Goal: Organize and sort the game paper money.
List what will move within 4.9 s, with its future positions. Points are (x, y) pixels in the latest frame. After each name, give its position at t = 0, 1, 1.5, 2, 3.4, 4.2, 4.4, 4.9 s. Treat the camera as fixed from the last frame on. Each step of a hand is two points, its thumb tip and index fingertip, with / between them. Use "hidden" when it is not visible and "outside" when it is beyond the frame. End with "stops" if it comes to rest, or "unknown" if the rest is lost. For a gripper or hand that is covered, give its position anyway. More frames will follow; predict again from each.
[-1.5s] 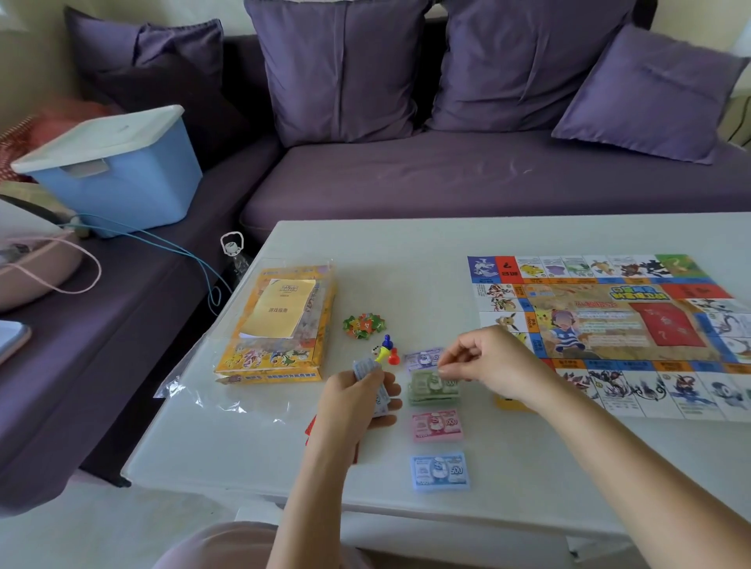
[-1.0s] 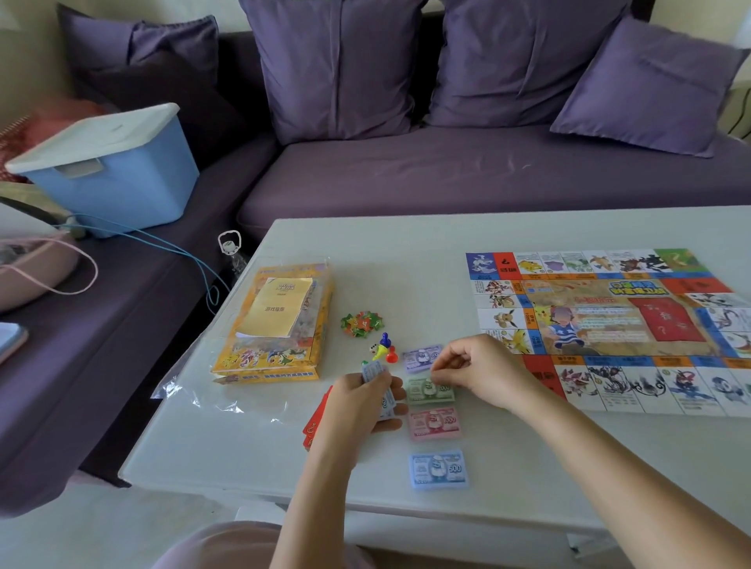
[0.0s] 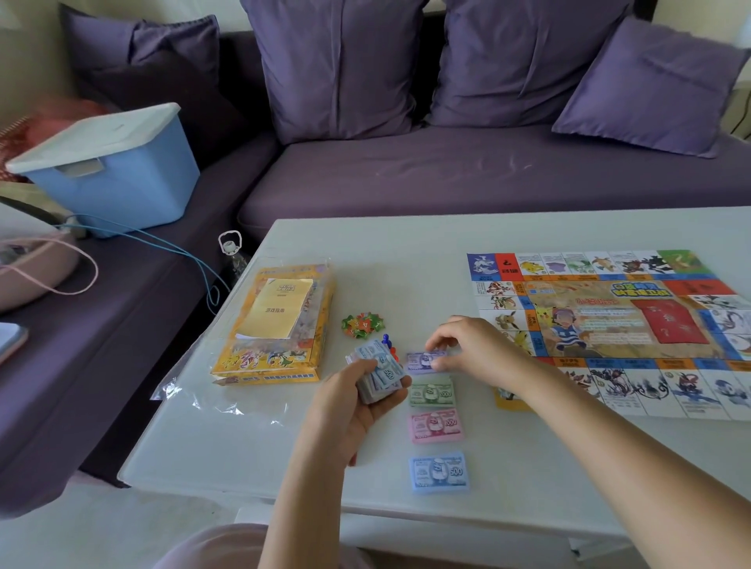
mixed bundle of play money: (378, 370) (385, 381) (384, 377) (380, 392) (391, 408) (398, 385) (388, 378) (380, 364)
blue play banknote: hidden hidden hidden (431, 388) (438, 469) stops
few purple play banknotes: hidden hidden hidden hidden hidden (437, 378) (431, 378) (447, 338)
left hand: (379, 365)/(386, 363) (387, 380)/(389, 378) (388, 377)/(391, 373) (390, 392)/(395, 389) (411, 407)/(407, 417) (411, 383)/(421, 377) (410, 381)/(419, 370) (388, 351)/(403, 344)
right hand: (431, 363)/(425, 350) (437, 403)/(425, 383) (415, 374)/(417, 370) (440, 384)/(435, 380) (433, 398)/(432, 397) (439, 381)/(437, 381) (429, 383)/(428, 378) (446, 334)/(444, 329)

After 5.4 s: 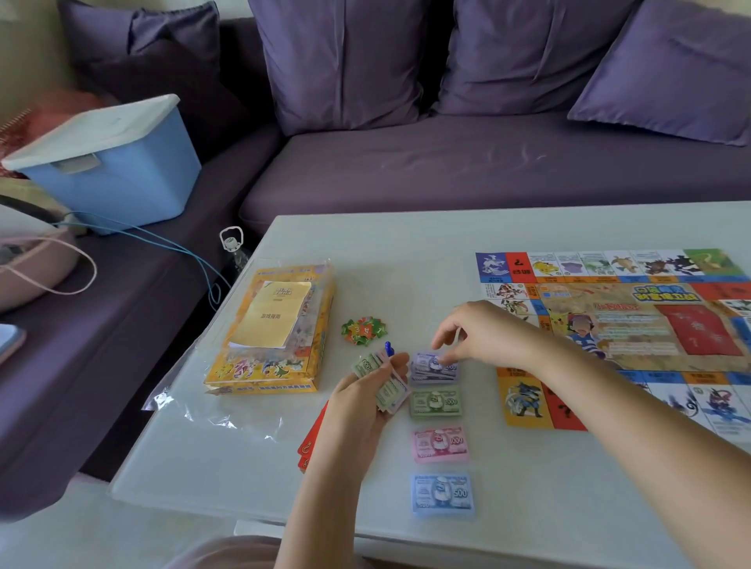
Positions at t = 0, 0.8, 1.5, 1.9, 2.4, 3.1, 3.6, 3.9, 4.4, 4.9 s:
mixed bundle of play money: (383, 380) (377, 383) (378, 381) (372, 385) (369, 389) (382, 393) (401, 404) (369, 398) (384, 402) (385, 401)
green play banknote: hidden hidden hidden hidden hidden (390, 394) (433, 430) (457, 385) (432, 398) (435, 397)
left hand: (395, 367)/(411, 364) (380, 373)/(396, 360) (382, 369)/(403, 361) (379, 370)/(399, 365) (368, 370)/(391, 368) (389, 385)/(402, 375) (432, 409)/(431, 420) (377, 388)/(392, 395) (388, 394)/(400, 402) (392, 391)/(399, 397)
right hand: (434, 360)/(428, 347) (435, 378)/(417, 350) (429, 378)/(420, 358) (428, 371)/(420, 350) (418, 422)/(419, 381) (411, 369)/(412, 371) (436, 417)/(435, 394) (467, 378)/(471, 384) (440, 389)/(462, 395) (444, 406)/(436, 366)

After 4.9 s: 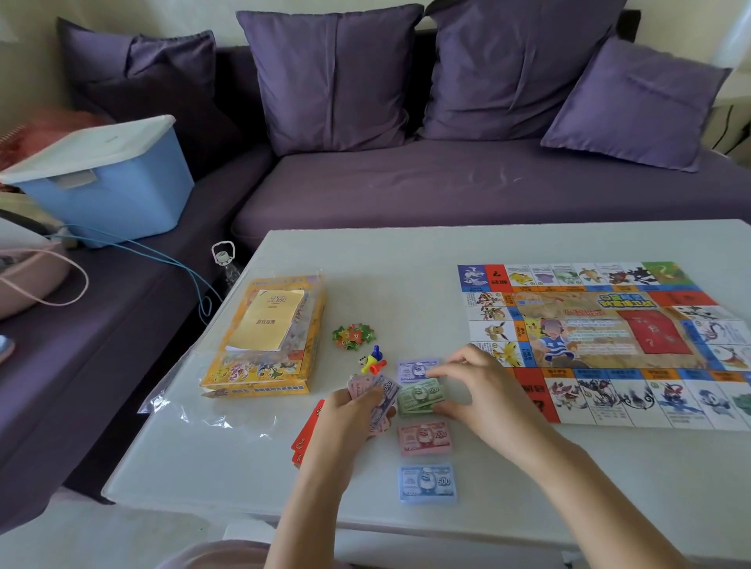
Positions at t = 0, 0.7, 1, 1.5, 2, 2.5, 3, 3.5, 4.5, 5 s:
mixed bundle of play money: (374, 399) (375, 397) (375, 399) (375, 400) (371, 394) (364, 389) (372, 379) (372, 377) (371, 385) (426, 425)
purple play banknote: hidden hidden hidden hidden (386, 393) (429, 353) (420, 367) (419, 368) hidden hidden
few pink play banknotes: hidden hidden hidden hidden hidden hidden hidden hidden (377, 379) (436, 390)
left hand: (380, 390)/(387, 395) (377, 391)/(384, 396) (378, 391)/(384, 395) (378, 392)/(383, 394) (380, 384)/(387, 390) (371, 368)/(390, 377) (374, 360)/(392, 366) (372, 361)/(390, 363) (402, 373)/(396, 390) (422, 409)/(449, 410)
right hand: (428, 402)/(421, 366) (409, 397)/(401, 374) (405, 411)/(407, 379) (409, 416)/(413, 381) (401, 366)/(407, 366) (442, 352)/(448, 360) (431, 354)/(448, 353) (422, 378)/(415, 349) (399, 368)/(401, 373) (434, 404)/(436, 396)

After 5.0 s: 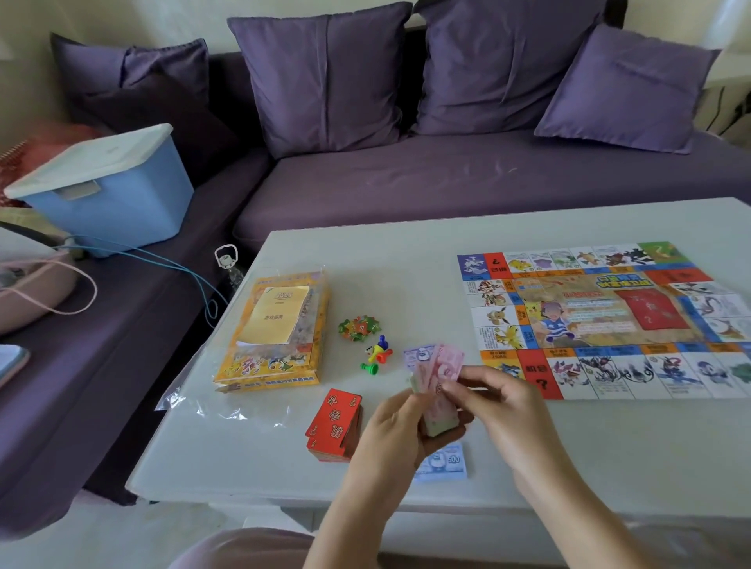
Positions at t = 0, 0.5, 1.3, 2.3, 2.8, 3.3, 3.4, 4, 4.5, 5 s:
mixed bundle of play money: (434, 405) (422, 390) (415, 404) (431, 411) (482, 410) (445, 393) (416, 389) (380, 398) stops
few pink play banknotes: (442, 372) (471, 359) (467, 409) (483, 432) (524, 427) (493, 409) (470, 402) (433, 416) (433, 416) hidden
left hand: (430, 390)/(455, 389) (431, 393)/(437, 383) (446, 412)/(444, 402) (462, 422)/(459, 434) (521, 421)/(497, 418) (471, 400)/(469, 411) (438, 395)/(440, 407) (396, 399)/(395, 409) (405, 396)/(403, 414) (406, 401)/(400, 415)
right hand: (441, 386)/(442, 377) (478, 371)/(472, 373) (477, 400)/(479, 391) (478, 422)/(480, 404) (530, 432)/(531, 423) (503, 399)/(507, 390) (485, 390)/(496, 385) (441, 401)/(455, 400) (451, 422)/(452, 409) (424, 419)/(423, 393)

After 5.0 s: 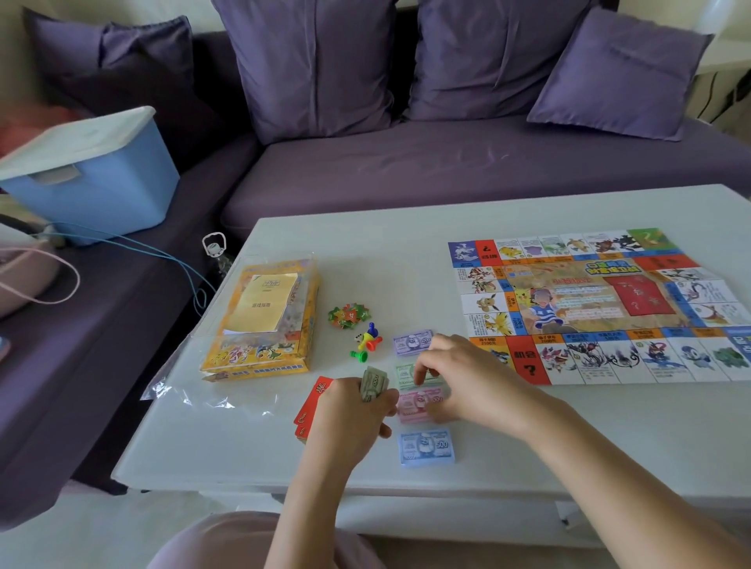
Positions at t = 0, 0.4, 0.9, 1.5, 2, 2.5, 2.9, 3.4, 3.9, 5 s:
mixed bundle of play money: (373, 384) (377, 385) (374, 384) (398, 375) (436, 386) (413, 372) (412, 367) (408, 359) (415, 364) (470, 379)
few green play banknotes: hidden hidden hidden (403, 377) (462, 414) (485, 369) (456, 354) (447, 358) (487, 331) (527, 412)
left hand: (394, 387)/(388, 401) (396, 389)/(391, 400) (395, 386)/(387, 398) (400, 368)/(415, 358) (450, 385)/(464, 389) (416, 367)/(428, 357) (419, 378)/(429, 354) (435, 369)/(441, 350) (425, 367)/(426, 351) (487, 389)/(495, 392)
right hand: (413, 405)/(411, 380) (419, 414)/(412, 385) (416, 417)/(409, 387) (430, 371)/(440, 365) (462, 394)/(467, 398) (500, 374)/(482, 334) (470, 370)/(467, 369) (452, 377)/(449, 374) (500, 358)/(492, 348) (540, 416)/(539, 412)

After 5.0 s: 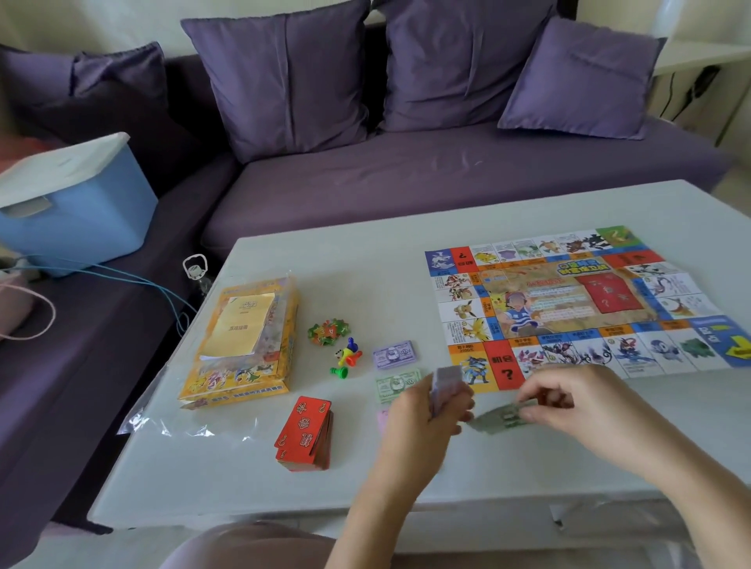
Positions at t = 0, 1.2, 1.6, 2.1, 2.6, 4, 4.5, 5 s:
mixed bundle of play money: (446, 388) (439, 380) (335, 368) (340, 370) (339, 371) (406, 385) (383, 389) (341, 397)
few green play banknotes: (502, 418) (477, 386) (399, 376) (397, 384) stops
pink play banknote: hidden hidden hidden hidden hidden (430, 395) (419, 429) (406, 419)
left hand: (463, 397)/(471, 400) (455, 388)/(463, 412) (347, 366)/(361, 373) (347, 375)/(366, 384) (352, 375)/(367, 378) (409, 384)/(431, 391) (393, 402)/(397, 402) (340, 394)/(354, 406)
right hand: (516, 420)/(513, 417) (498, 383)/(500, 373) (406, 362)/(424, 355) (409, 362)/(419, 356) (436, 357)/(420, 353) (437, 382)/(438, 376) (428, 423)/(449, 431) (422, 418)/(435, 429)

